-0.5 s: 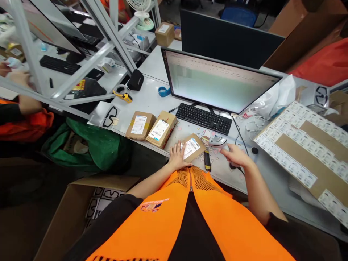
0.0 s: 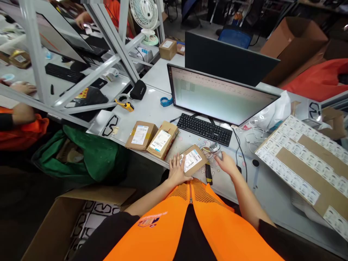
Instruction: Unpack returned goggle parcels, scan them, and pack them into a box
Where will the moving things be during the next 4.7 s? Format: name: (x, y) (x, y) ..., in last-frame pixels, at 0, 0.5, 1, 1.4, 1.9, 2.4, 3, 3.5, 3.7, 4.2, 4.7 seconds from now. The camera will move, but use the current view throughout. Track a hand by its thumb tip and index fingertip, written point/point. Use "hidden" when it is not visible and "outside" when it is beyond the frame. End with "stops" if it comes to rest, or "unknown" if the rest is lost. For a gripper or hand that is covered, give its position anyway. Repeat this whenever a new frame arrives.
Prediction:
taped brown cardboard box: (193, 159) (193, 161) (191, 160) (187, 159) (191, 160) (185, 154) (186, 155) (186, 155) (187, 156) (188, 162) (183, 159)
gray barcode scanner: (215, 149) (217, 152) (219, 154) stops
yellow and black utility knife: (208, 173) (208, 173) (208, 173) (209, 175) (214, 167) (213, 164) (212, 172) (212, 163) (214, 171) (217, 177) (214, 176)
left hand: (192, 179)/(183, 155) (191, 178)/(183, 155) (190, 177)/(184, 155) (182, 168)/(180, 149) (186, 152)/(188, 148) (190, 164)/(184, 145) (189, 165)/(189, 145) (189, 165)/(189, 145) (189, 165)/(189, 145) (197, 153)/(194, 136) (184, 150)/(175, 144)

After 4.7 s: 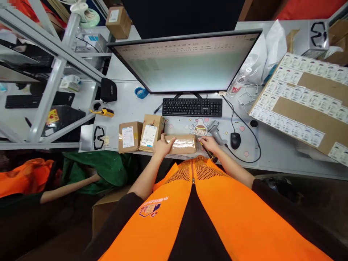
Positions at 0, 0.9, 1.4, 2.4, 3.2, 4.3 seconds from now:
left hand: (175, 137)/(165, 134) (173, 138)/(167, 136) (173, 138)/(168, 135) (172, 150)/(167, 141) (180, 153)/(181, 146) (172, 158)/(179, 154)
right hand: (199, 139)/(200, 143) (195, 142)/(197, 146) (199, 149)/(202, 154) (185, 145)/(186, 144) (187, 139)/(187, 132) (181, 131)/(176, 130)

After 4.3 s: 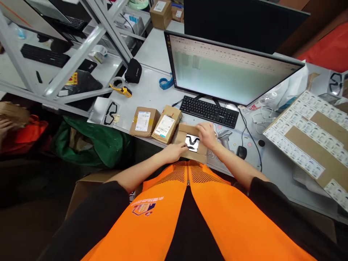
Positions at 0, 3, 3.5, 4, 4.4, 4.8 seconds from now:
silver goggle box: (192, 143) hidden (193, 136) (194, 141) (191, 134) (192, 133)
gray barcode scanner: (223, 139) (223, 139) (223, 139) (224, 137) (221, 151) (218, 151)

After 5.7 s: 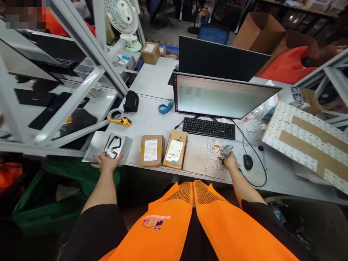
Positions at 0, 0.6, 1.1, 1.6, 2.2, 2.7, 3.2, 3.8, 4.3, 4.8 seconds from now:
yellowish cardboard parcel: (176, 149) (176, 149) (176, 146) (195, 154) (203, 156) (202, 156) stops
gray barcode scanner: (227, 152) (228, 141) (227, 143) (226, 145) (226, 144) (216, 158) (216, 145) (230, 144) (230, 146) (230, 149)
yellow and black utility knife: (223, 161) (223, 161) (223, 161) (223, 161) (223, 161) (223, 161) (223, 161) (223, 161) (223, 161) (229, 166)
left hand: (122, 154)/(103, 153) (133, 151)/(123, 148) (185, 152)/(172, 142) (195, 168)/(189, 149) (200, 170)/(192, 150) (198, 170)/(189, 151) stops
right hand: (224, 156)/(231, 151) (225, 142)/(232, 140) (218, 142)/(217, 135) (227, 155)/(231, 147) (226, 152)/(230, 145) (227, 165)/(225, 162) (221, 153)/(220, 148) (229, 145)/(234, 141) (221, 138)/(221, 133) (219, 162)/(217, 156)

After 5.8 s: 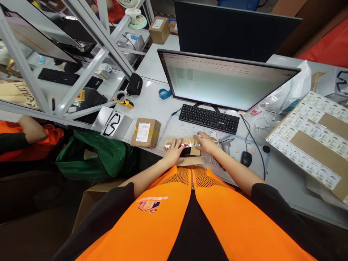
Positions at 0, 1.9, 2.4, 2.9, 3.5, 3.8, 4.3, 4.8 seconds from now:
black zippered goggle case: (186, 152) hidden hidden outside (183, 155) (171, 155) (180, 158) (176, 134)

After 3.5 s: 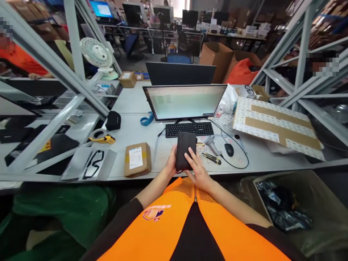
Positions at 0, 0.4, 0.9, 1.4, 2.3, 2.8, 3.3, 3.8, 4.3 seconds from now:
black zippered goggle case: (186, 151) (176, 155) (182, 160) (171, 144) (177, 161) (169, 154) (164, 154) (162, 154) (160, 156)
goggles in clear plastic bag: hidden hidden hidden hidden (183, 153) (197, 139) (189, 149) (196, 151) hidden
left hand: (177, 144)/(186, 146) (174, 160)/(176, 143) (186, 165)/(181, 145) (162, 139)/(170, 137) (174, 155)/(172, 151) (169, 147)/(164, 142) (184, 155)/(185, 154) (163, 153)/(161, 148) (162, 154)/(161, 150)
right hand: (186, 170)/(185, 154) (188, 142)/(182, 134) (194, 145)/(192, 147) (180, 163)/(179, 163) (185, 150)/(187, 154) (201, 134)/(204, 139) (192, 147)/(193, 149) (198, 151)/(199, 151) unknown

